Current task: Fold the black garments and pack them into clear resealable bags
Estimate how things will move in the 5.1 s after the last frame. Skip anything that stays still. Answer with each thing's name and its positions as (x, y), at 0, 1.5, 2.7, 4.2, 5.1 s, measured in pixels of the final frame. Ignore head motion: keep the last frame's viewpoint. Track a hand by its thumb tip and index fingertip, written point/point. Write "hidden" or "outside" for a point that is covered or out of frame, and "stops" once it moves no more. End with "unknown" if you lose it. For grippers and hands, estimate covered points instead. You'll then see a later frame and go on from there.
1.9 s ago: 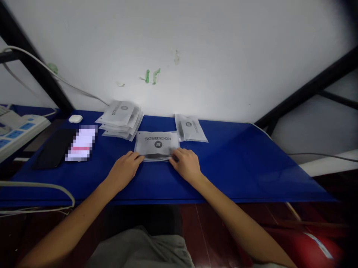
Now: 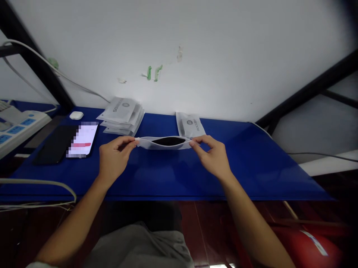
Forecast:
frosted ROCKBROS resealable bag: (165, 143) (157, 145) (157, 144) (155, 153) (154, 154)
left hand: (136, 140)/(136, 140) (139, 148)/(142, 149) (139, 148)/(144, 150) (135, 155)/(132, 142) (143, 159)/(140, 145)
right hand: (192, 142)/(191, 144) (154, 146)/(152, 150) (162, 149)/(159, 151) (181, 153)/(177, 147) (164, 163)/(164, 147)

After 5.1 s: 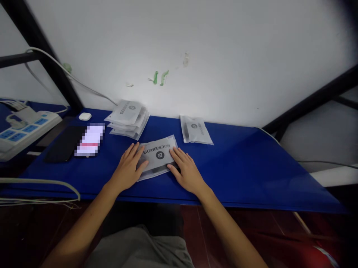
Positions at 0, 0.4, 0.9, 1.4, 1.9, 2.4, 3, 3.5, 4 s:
frosted ROCKBROS resealable bag: (158, 156) (159, 157) (163, 160) (171, 165) (169, 163) (169, 163) (169, 163) (172, 163) (198, 136)
left hand: (147, 161)/(145, 146) (144, 158)/(141, 146) (144, 165)/(141, 158) (150, 159)/(145, 152) (154, 165)/(150, 163) (153, 172)/(149, 172) (154, 138)/(153, 138) (157, 135)/(158, 137) (184, 112)/(183, 114)
right hand: (168, 165)/(168, 150) (177, 158)/(177, 150) (183, 153)/(182, 151) (189, 158)/(192, 165) (184, 164)/(183, 171) (186, 171)/(185, 177) (188, 179)/(189, 189) (193, 178)/(193, 187) (218, 150)/(217, 158)

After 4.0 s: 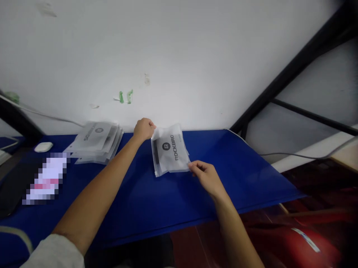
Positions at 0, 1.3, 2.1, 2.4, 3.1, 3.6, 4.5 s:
frosted ROCKBROS resealable bag: (170, 150) (171, 138) stops
left hand: (154, 127)/(154, 129) (152, 163)/(150, 150) (121, 189)/(120, 174) (120, 188)/(120, 174) (119, 189)/(120, 175) (103, 178)/(107, 169) (72, 147)/(77, 148)
right hand: (188, 163)/(189, 171) (165, 161)/(166, 150) (139, 184)/(140, 169) unknown

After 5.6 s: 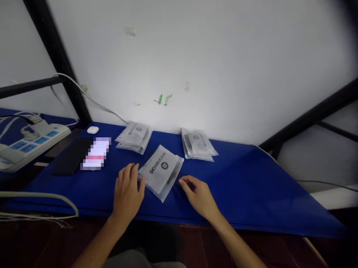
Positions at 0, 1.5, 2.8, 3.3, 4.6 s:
frosted ROCKBROS resealable bag: (161, 171) (165, 165) (165, 164) (168, 164) (167, 171)
left hand: (144, 176)/(141, 166) (165, 176)/(168, 178) (190, 175)/(189, 176) (178, 173)/(179, 174) (159, 170)/(150, 152)
right hand: (179, 179)/(178, 183) (186, 184)/(183, 178) (195, 176)/(188, 176) (196, 176)/(190, 176) (186, 176)/(183, 171)

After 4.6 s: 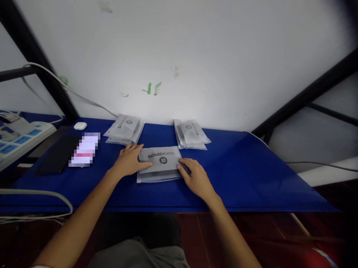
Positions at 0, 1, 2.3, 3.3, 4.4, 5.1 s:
frosted ROCKBROS resealable bag: (160, 163) (155, 170) (156, 170) (164, 165) (135, 144) (120, 152)
left hand: (152, 162)/(143, 145) (131, 158)/(133, 157) (133, 152)/(134, 155) (134, 144)/(137, 145) (103, 139)/(104, 140) (137, 167)/(137, 163)
right hand: (179, 166)/(177, 161) (171, 152)/(170, 149) (176, 153)/(176, 154) (196, 147)/(196, 148) (178, 161)/(174, 161) (173, 162)/(169, 161)

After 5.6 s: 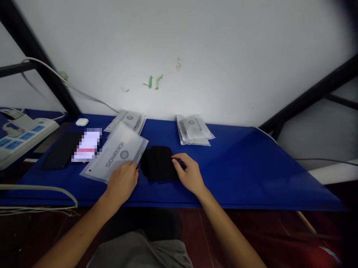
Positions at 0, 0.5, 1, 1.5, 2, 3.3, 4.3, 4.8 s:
frosted ROCKBROS resealable bag: (116, 154) (112, 171) (99, 169) stops
left hand: (134, 168)/(136, 171) (134, 171)/(135, 167) (117, 169)/(120, 163) (148, 170)/(152, 159) (148, 170)/(151, 158) (150, 178)/(148, 160) (146, 175)/(148, 166) (146, 169)/(146, 156)
right hand: (175, 159)/(170, 158) (169, 162)/(167, 155) (160, 169)/(161, 155) (162, 181)/(162, 158) (164, 180)/(163, 158) (175, 167)/(169, 164) (186, 165)/(182, 156) (181, 164)/(180, 151)

